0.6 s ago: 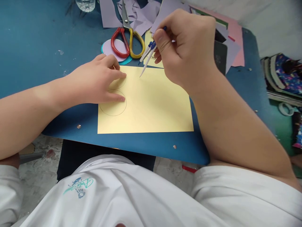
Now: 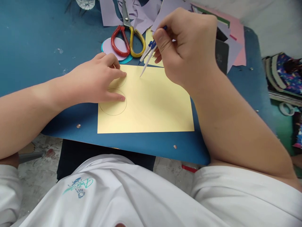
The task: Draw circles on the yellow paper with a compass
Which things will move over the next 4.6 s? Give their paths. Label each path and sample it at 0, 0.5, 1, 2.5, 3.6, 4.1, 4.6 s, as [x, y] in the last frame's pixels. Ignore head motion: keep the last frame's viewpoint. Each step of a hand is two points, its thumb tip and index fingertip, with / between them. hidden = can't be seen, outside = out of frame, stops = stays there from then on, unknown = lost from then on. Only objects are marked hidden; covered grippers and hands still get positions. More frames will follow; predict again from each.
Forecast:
blue and white drawing compass: [151, 49] [146, 56] [145, 57] [143, 56] [158, 66] [144, 64] [146, 46]
right hand: [156, 29]/[157, 47] [154, 44]/[144, 57] [152, 45]/[143, 56] [148, 43]/[138, 46] [169, 63]/[184, 64] [142, 50]/[164, 47] [155, 25]/[172, 22]

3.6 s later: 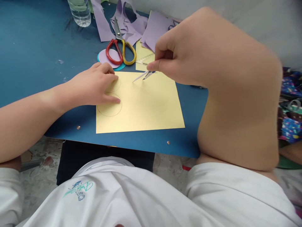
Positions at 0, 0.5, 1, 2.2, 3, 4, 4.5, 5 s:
blue and white drawing compass: [148, 73] [135, 71] [136, 57] [150, 67] [137, 56] [134, 67] [131, 66] hidden
right hand: [157, 70]/[168, 70] [133, 60]/[149, 59] [143, 41]/[154, 39] [155, 59]/[162, 55] [138, 55]/[135, 50] [148, 59]/[136, 68] [143, 53]/[129, 62] unknown

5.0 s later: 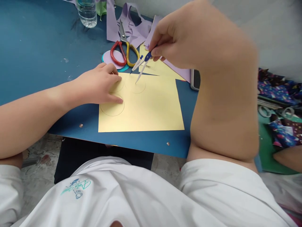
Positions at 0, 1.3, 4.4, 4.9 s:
blue and white drawing compass: hidden [143, 61] [145, 60] [150, 73]

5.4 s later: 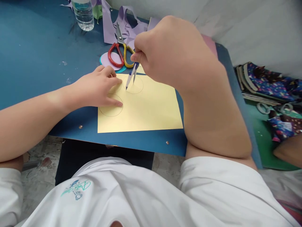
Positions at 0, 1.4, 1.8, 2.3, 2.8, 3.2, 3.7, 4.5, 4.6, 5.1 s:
blue and white drawing compass: [134, 69] [152, 80] [162, 79] [154, 84] [153, 86] [153, 87] [151, 89] [149, 89] stops
left hand: [122, 103]/[120, 85] [124, 103]/[121, 84] [123, 105]/[124, 84] [124, 103]/[121, 84] [123, 103]/[121, 83] [123, 102]/[121, 84] [121, 103]/[120, 82] [119, 102]/[120, 83] [120, 99]/[119, 83] [117, 91]/[119, 85]
right hand: [137, 57]/[147, 64] [155, 60]/[154, 86] [177, 58]/[157, 74] [154, 74]/[149, 86] [149, 81]/[146, 90] [151, 79]/[147, 91] [153, 82]/[149, 94] [144, 87]/[146, 91] [146, 87]/[146, 91] [149, 86]/[145, 90]

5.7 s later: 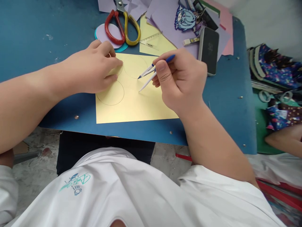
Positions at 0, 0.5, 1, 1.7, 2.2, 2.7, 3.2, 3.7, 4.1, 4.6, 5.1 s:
right hand: [158, 66]/[149, 71] [158, 65]/[150, 72] [156, 67]/[148, 72] [157, 66]/[149, 69] [163, 64]/[154, 69] [163, 62]/[153, 66] [164, 61]/[152, 66] [165, 60]/[153, 68] [169, 57]/[154, 66] stops

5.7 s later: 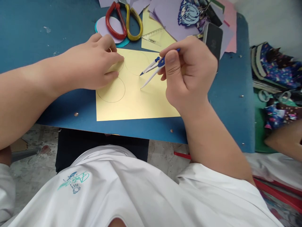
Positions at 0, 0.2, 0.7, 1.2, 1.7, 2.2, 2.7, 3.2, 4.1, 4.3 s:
blue and white drawing compass: [159, 64] [159, 63] [159, 63] [159, 64] [159, 64] [159, 64] [151, 75] [148, 77] [149, 74] [149, 72]
right hand: [171, 55]/[156, 62] [171, 52]/[156, 61] [169, 56]/[156, 61] [171, 55]/[156, 62] [170, 53]/[157, 61] [169, 55]/[156, 62] [163, 72]/[150, 68] [161, 74]/[145, 72] [158, 62]/[147, 72] [158, 56]/[147, 71]

